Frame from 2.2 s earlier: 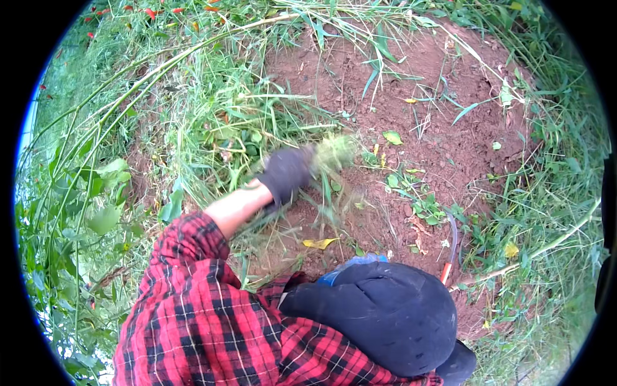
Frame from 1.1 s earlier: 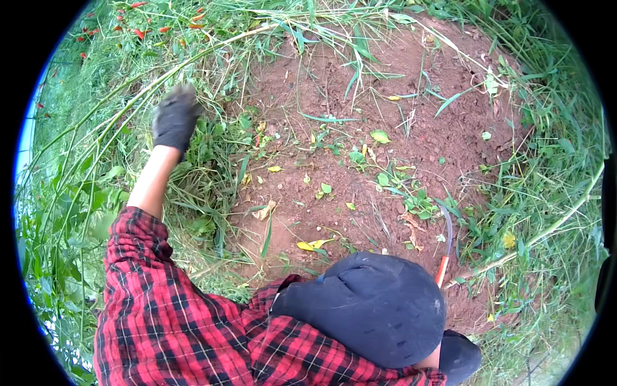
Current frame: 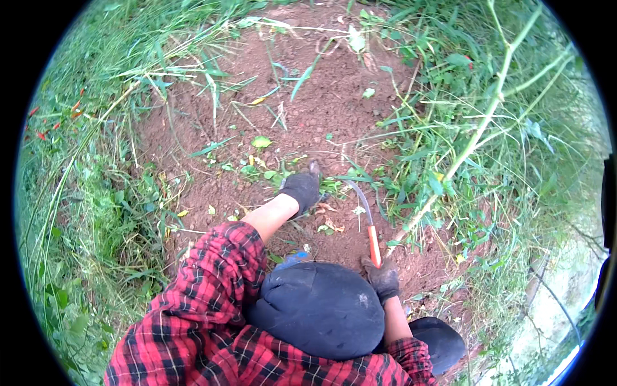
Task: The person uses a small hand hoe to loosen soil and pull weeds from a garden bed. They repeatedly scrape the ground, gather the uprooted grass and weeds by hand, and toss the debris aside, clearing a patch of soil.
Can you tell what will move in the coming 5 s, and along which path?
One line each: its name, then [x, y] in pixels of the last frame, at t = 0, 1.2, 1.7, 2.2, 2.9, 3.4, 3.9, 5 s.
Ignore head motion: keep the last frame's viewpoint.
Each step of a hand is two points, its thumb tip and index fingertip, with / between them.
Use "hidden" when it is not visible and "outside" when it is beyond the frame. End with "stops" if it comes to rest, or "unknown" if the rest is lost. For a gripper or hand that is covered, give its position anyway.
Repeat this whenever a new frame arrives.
sickle with orange handle: [371, 224] [420, 278] [409, 226] [451, 261] [535, 278] [467, 360] [473, 337] [514, 272]
left hand: [316, 183]/[312, 172] [425, 203]/[421, 186] [394, 193]/[384, 187] [388, 190]/[378, 185] [394, 189]/[378, 185] [394, 190]/[379, 183] [367, 177]/[369, 165] [407, 257]/[408, 236]
right hand: [363, 260]/[375, 267] [409, 308]/[408, 305] [424, 256]/[429, 254] [454, 288]/[459, 285] [517, 291]/[509, 297] [452, 373]/[448, 375] [457, 345]/[454, 348] [501, 286]/[502, 279]

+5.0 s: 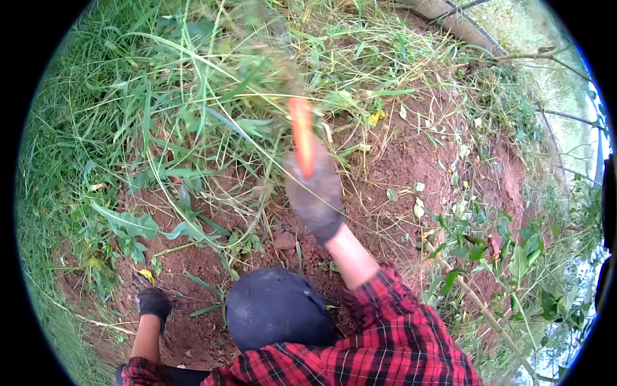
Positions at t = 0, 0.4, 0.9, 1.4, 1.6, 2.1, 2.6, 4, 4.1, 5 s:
sickle with orange handle: [297, 96] [430, 195] [416, 197] [410, 190] [409, 189] [400, 196] [403, 201] [333, 272] [322, 287] [246, 159]
weed with long broad leaves: [135, 225] [135, 225] [135, 225] [135, 225] [128, 196] [87, 110] hidden hidden hidden hidden
left hand: [171, 301]/[150, 290] [167, 299]/[163, 299] [165, 303]/[155, 294] [157, 284]/[154, 278] [113, 180]/[116, 171] [68, 123]/[67, 113] [188, 100]/[197, 68] [187, 135]/[190, 128] [184, 136]/[188, 129] [181, 139]/[185, 129]
right hand: [300, 161]/[294, 144] [399, 230]/[403, 229] [391, 230]/[397, 224] [389, 224]/[394, 221] [385, 222]/[395, 219] [379, 226]/[390, 220] [385, 225]/[389, 227] [312, 328]/[321, 325] [311, 353]/[317, 349] [230, 202]/[247, 205]

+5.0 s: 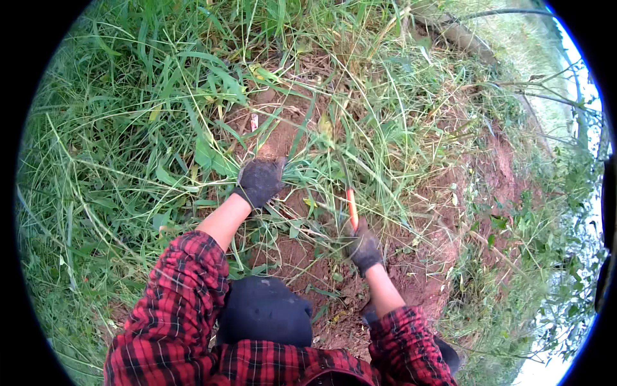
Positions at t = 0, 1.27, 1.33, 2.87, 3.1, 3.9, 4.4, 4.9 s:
sickle with orange handle: [349, 188] [345, 215] [331, 161] [297, 174] [291, 272] [316, 210] [299, 179] [307, 174]
left hand: [281, 176]/[282, 166] [227, 245]/[233, 237] [225, 247]/[229, 239] [215, 142]/[215, 135] [188, 182]/[188, 171] [200, 270]/[191, 240] [216, 125]/[187, 83] [187, 143]/[187, 143]
right hand: [347, 224]/[354, 223] [339, 261]/[341, 259] [323, 211]/[325, 209] [298, 218]/[302, 217] [302, 294]/[297, 298] [308, 253]/[314, 253] [296, 219]/[304, 213] [297, 209]/[308, 206]

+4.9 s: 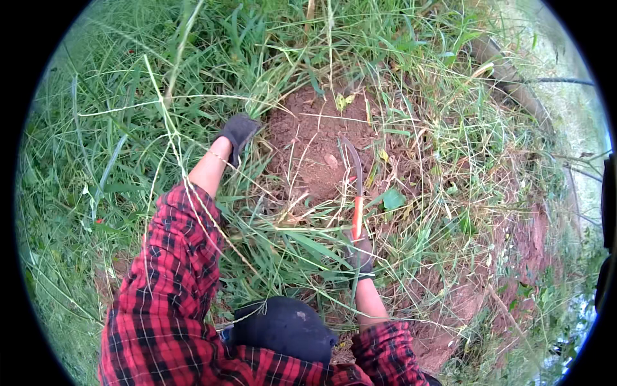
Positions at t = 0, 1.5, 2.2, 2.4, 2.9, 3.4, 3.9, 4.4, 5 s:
sickle with orange handle: [360, 196] [318, 153] [365, 231] [404, 308] [419, 262] [366, 292] [418, 261] [418, 210] [343, 317]
bundle of long grass: [284, 241] [217, 232] [268, 219] [336, 237] [369, 240] [273, 248] [273, 248] [273, 248] [300, 261]
left hand: [249, 130]/[248, 130] [151, 233]/[159, 227] [229, 259]/[225, 236] [302, 280]/[299, 266] [320, 294]/[320, 251] [352, 173]/[353, 139] [208, 258]/[208, 248] [190, 261]/[179, 220] [266, 289]/[275, 271]
right hand: [342, 227]/[351, 227] [317, 208]/[318, 204] [369, 281]/[380, 276] [404, 329]/[410, 324] [408, 312]/[411, 312] [358, 334]/[364, 336] [393, 304]/[387, 302] [401, 253]/[396, 255] [337, 361]/[340, 361]

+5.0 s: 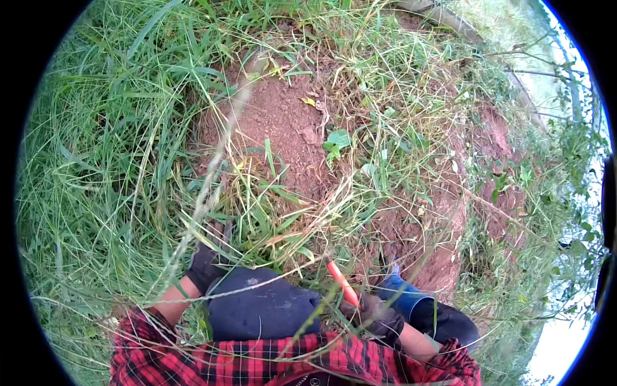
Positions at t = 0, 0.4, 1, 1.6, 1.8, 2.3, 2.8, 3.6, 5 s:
sickle with orange handle: [330, 262] [369, 133] [451, 163] [313, 256] [315, 243] [200, 185] [367, 167] [427, 185] [468, 269]
bundle of long grass: [270, 227] [279, 123] [327, 180] [313, 205] [301, 215] [280, 227] [283, 238] [317, 209] [354, 172]
left hand: [244, 260]/[245, 238] [235, 95]/[245, 91] [308, 218]/[309, 170] [221, 197]/[203, 183] [215, 249]/[197, 229] [224, 257]/[208, 253] [227, 295]/[219, 257] [252, 221]/[255, 191] [413, 288]/[380, 283]
right hand: [343, 308]/[347, 308] [385, 237]/[378, 234] [440, 221]/[429, 216] [331, 289]/[340, 278] [334, 280]/[342, 272] [246, 194]/[250, 189] [354, 237]/[356, 238] [432, 235]/[428, 242] [474, 302]/[454, 320]

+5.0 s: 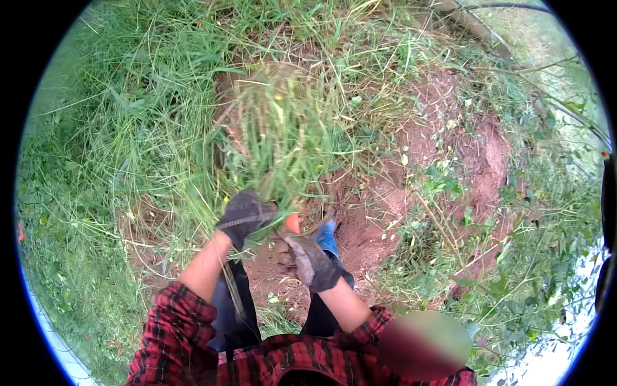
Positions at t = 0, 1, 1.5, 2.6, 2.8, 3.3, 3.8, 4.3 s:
sickle with orange handle: [291, 214] [207, 216] [176, 211] [570, 67] [552, 58] [552, 107] [548, 126] [545, 113]
bundle of long grass: [275, 145] [200, 129] [207, 113] [232, 105] [275, 92] [308, 42] [300, 22] [274, 41]
left hand: [271, 215]/[261, 208] [160, 173]/[164, 161] [191, 163]/[198, 139] [135, 139]/[127, 117] [236, 102]/[224, 107] [276, 45]/[269, 48] [270, 21]/[264, 24] [248, 46]/[241, 53]
right hand: [286, 234]/[274, 238] [213, 282]/[219, 285] [165, 289]/[174, 290] [564, 92]/[561, 91] [560, 95]/[560, 92] [558, 131]/[558, 137] [553, 150]/[554, 156] [553, 148]/[555, 142]

